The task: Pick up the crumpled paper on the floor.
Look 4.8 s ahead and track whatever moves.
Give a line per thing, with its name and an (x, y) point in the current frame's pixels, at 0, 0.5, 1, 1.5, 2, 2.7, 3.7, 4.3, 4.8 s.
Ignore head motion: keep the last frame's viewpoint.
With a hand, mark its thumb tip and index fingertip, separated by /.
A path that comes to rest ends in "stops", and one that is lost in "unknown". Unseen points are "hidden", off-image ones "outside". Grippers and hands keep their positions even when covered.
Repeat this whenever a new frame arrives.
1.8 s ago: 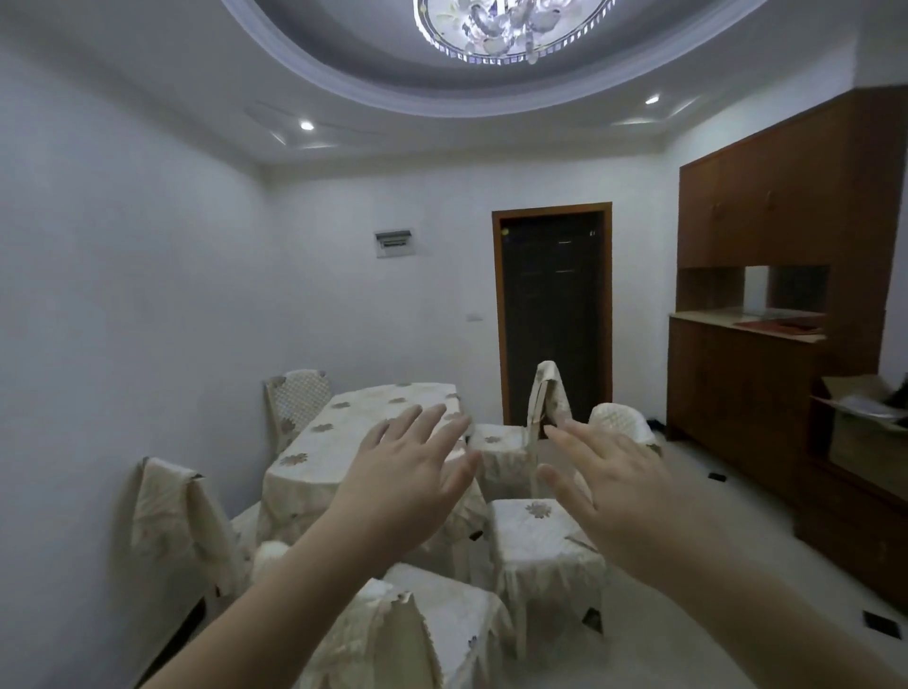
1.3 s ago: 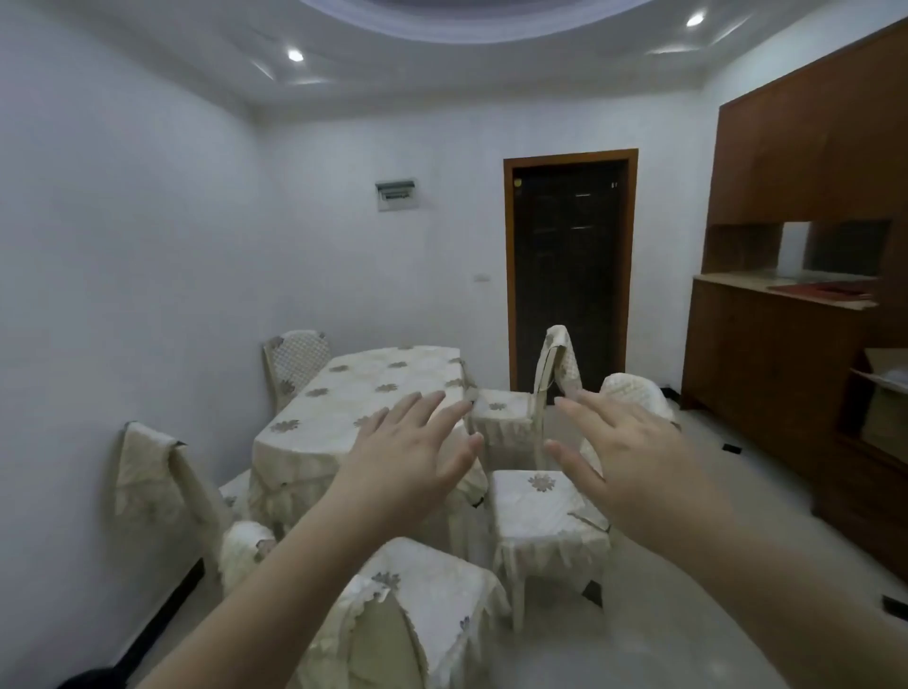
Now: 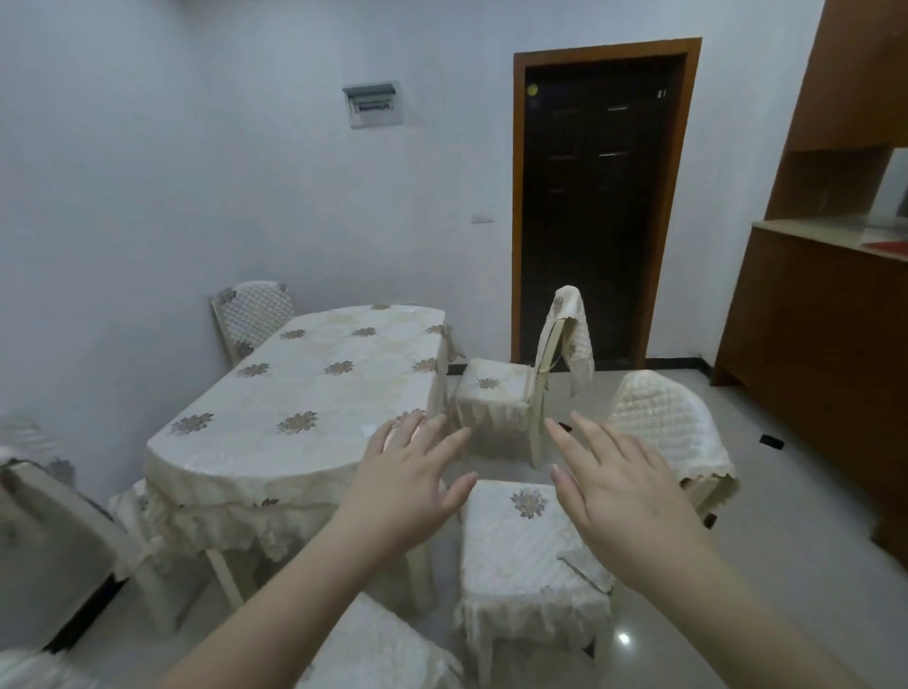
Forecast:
crumpled white paper: hidden hidden hidden hidden (381, 427) (384, 422) (429, 397) (611, 384) (739, 369)
left hand: (471, 468)/(468, 416) (406, 411)/(400, 385) (364, 399)/(357, 381) (382, 405)/(373, 392) (374, 429)/(370, 418) (375, 428)/(379, 423) (438, 401)/(423, 403) (609, 381)/(607, 381) (749, 380)/(751, 380)
right hand: (555, 459)/(546, 406) (452, 390)/(458, 361) (391, 372)/(396, 357) (399, 381)/(401, 375) (407, 395)/(408, 390) (414, 382)/(414, 379) (460, 387)/(466, 364) (674, 386)/(682, 365) (840, 393)/(848, 378)

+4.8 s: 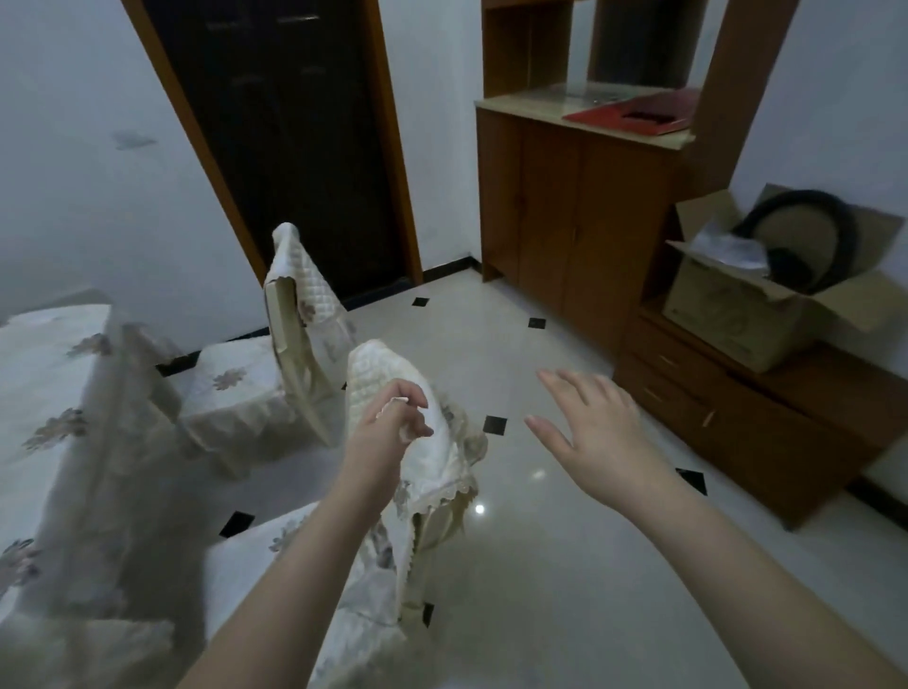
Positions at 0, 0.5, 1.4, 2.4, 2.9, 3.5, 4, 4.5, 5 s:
crumpled white paper: (399, 406) (436, 322) (510, 227) (380, 182) (375, 159) (334, 164) (291, 162) (278, 149) (246, 161)
left hand: (415, 422)/(422, 415) (447, 315)/(452, 314) (518, 218)/(510, 219) (382, 176)/(383, 180) (374, 152)/(374, 157) (332, 158)/(330, 164) (288, 158)/(286, 161) (272, 147)/(271, 148) (239, 160)/(237, 161)
right hand: (530, 411)/(541, 366) (528, 322)/(541, 293) (575, 217)/(575, 204) (435, 174)/(430, 162) (411, 159)/(404, 153) (364, 157)/(354, 151) (323, 151)/(312, 146) (300, 140)/(287, 136) (264, 150)/(250, 150)

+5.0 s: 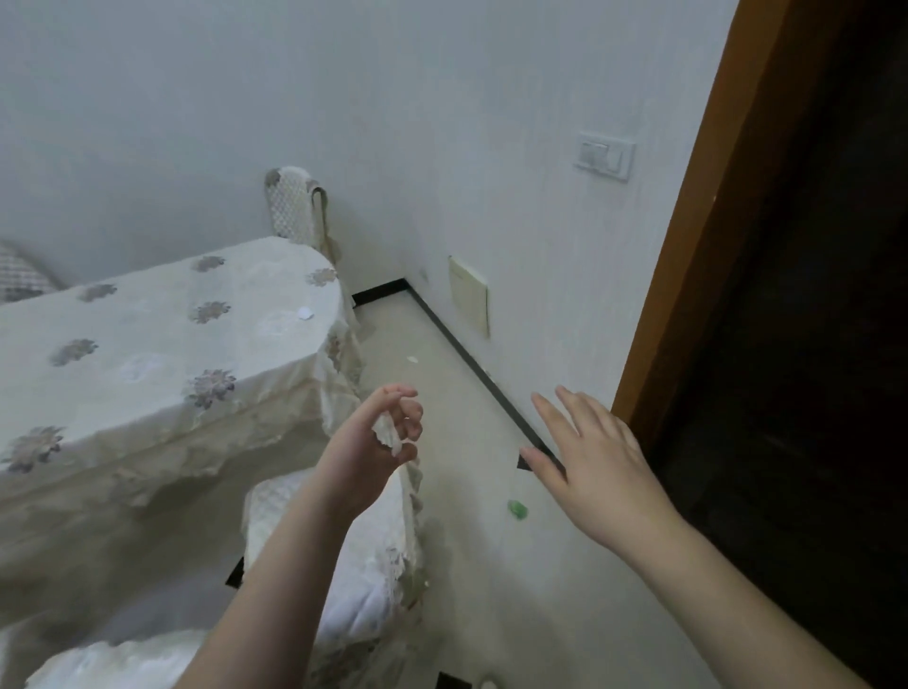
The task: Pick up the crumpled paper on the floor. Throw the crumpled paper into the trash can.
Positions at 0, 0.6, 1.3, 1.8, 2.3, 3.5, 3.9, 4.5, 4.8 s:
crumpled white paper: (387, 432) (381, 325) (408, 280) (368, 278) (352, 308) (449, 462) (448, 480) (423, 421) (382, 352)
crumpled green wrapper: (518, 509) (518, 509) (518, 509) (518, 509) (518, 509) hidden hidden (462, 410) (434, 321)
left hand: (411, 403)/(414, 399) (394, 302)/(400, 300) (414, 261)/(413, 264) (372, 260)/(371, 262) (356, 293)/(354, 294) (450, 452)/(449, 449) (450, 470)/(449, 467) (427, 410)/(425, 406) (389, 341)/(386, 338)
right hand: (525, 440)/(538, 385) (471, 313)/(477, 285) (466, 249)/(460, 238) (422, 256)/(415, 252) (401, 290)/(398, 285) (492, 493)/(486, 471) (514, 508)/(509, 500) (456, 417)/(454, 417) (426, 330)/(425, 331)

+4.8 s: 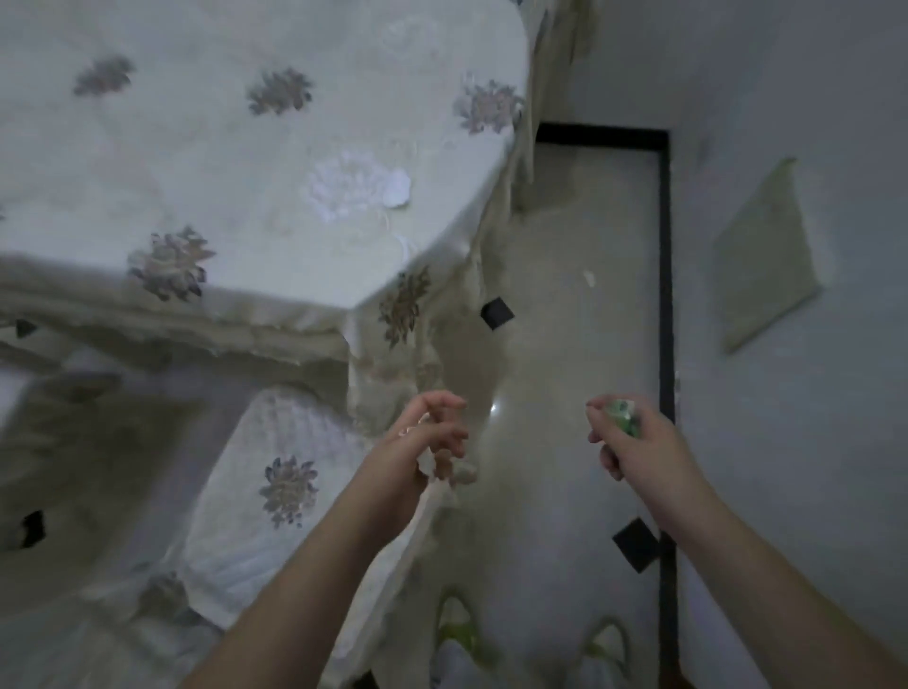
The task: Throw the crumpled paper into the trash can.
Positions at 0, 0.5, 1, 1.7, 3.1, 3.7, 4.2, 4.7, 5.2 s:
crumpled white paper: (426, 457) (269, 328) (383, 220) hidden (503, 15) outside outside (611, 32) (598, 169)
crumpled green wrapper: (624, 416) (765, 221) (844, 63) outside outside outside outside outside (631, 194)
small white paper piece: (396, 188) (396, 188) (396, 188) hidden (515, 16) outside outside (608, 38) (596, 173)
left hand: (459, 439)/(468, 411) (302, 278)/(326, 243) (410, 184)/(425, 178) (436, 160)/(442, 166) (527, 12)/(507, 21) outside outside (620, 29)/(616, 28) (602, 166)/(599, 164)
right hand: (592, 410)/(588, 409) (644, 251)/(640, 245) (710, 148)/(709, 141) (720, 50)/(713, 49) outside outside outside (668, 26)/(674, 23) (619, 204)/(624, 203)

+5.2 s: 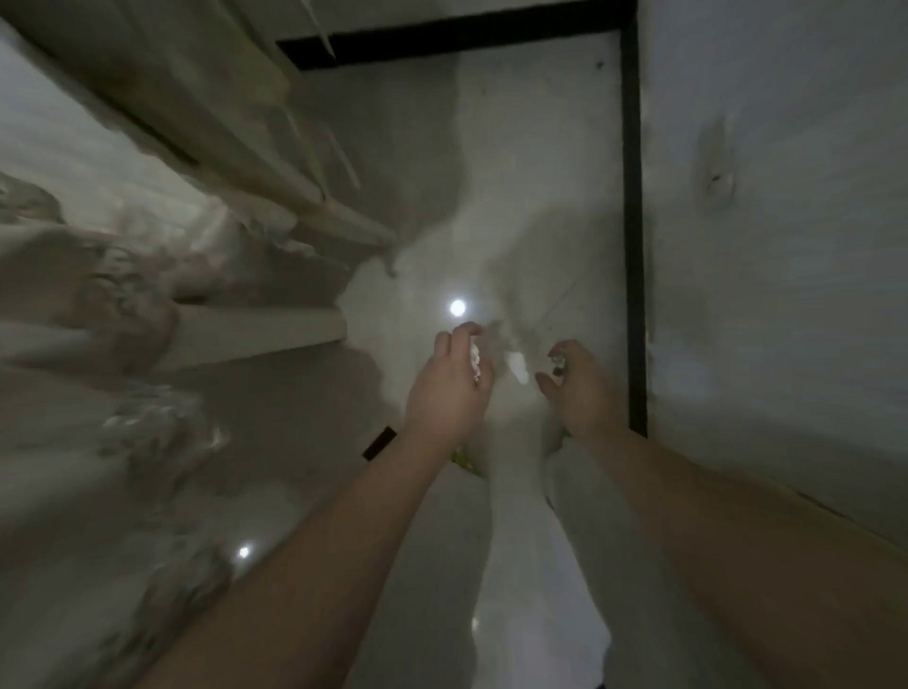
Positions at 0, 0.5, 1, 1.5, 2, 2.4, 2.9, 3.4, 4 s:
crumpled white paper: (475, 359) (448, 368) (444, 363) (442, 364) (439, 371) (378, 402) hidden hidden hidden
crumpled green wrapper: (559, 367) (540, 360) (528, 356) (506, 359) (521, 342) (539, 268) hidden hidden hidden
small white paper piece: (475, 355) (448, 365) (444, 361) (442, 361) (438, 368) (375, 396) hidden hidden hidden
white paper scrap: (518, 367) (518, 367) (518, 367) (501, 365) (503, 347) (506, 291) hidden hidden hidden
left hand: (483, 356)/(477, 329) (453, 364)/(450, 344) (450, 359)/(445, 340) (446, 359)/(441, 339) (443, 365)/(436, 343) (389, 404)/(372, 352) unknown
right hand: (539, 375)/(549, 358) (515, 373)/(521, 347) (526, 359)/(530, 354) (505, 370)/(508, 343) (506, 349)/(515, 351) (490, 305)/(489, 303) unknown

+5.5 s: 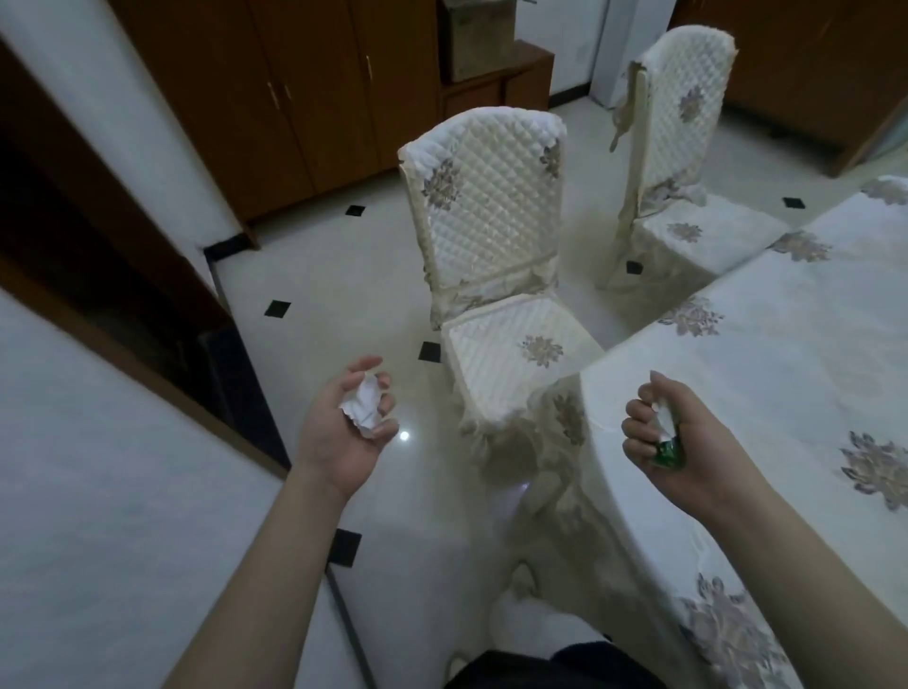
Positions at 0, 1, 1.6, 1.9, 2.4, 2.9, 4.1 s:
crumpled white paper: (362, 406) (346, 223) (280, 155) (282, 116) (265, 60) (321, 34) (533, 3)
crumpled green wrapper: (667, 452) (490, 261) (377, 168) (349, 129) (348, 72) (377, 58) (539, 44)
white paper scrap: (664, 420) (489, 244) (378, 156) (349, 119) (349, 63) (381, 51) (549, 40)
left hand: (372, 379)/(381, 364) (361, 204)/(365, 204) (290, 142)/(298, 137) (290, 104)/(298, 103) (270, 50)/(278, 49) (328, 23)/(339, 29) outside/(551, 11)
right hand: (644, 375)/(652, 404) (481, 223)/(483, 231) (373, 141)/(372, 147) (345, 105)/(345, 110) (345, 52)/(346, 57) (381, 43)/(382, 46) (559, 34)/(557, 34)

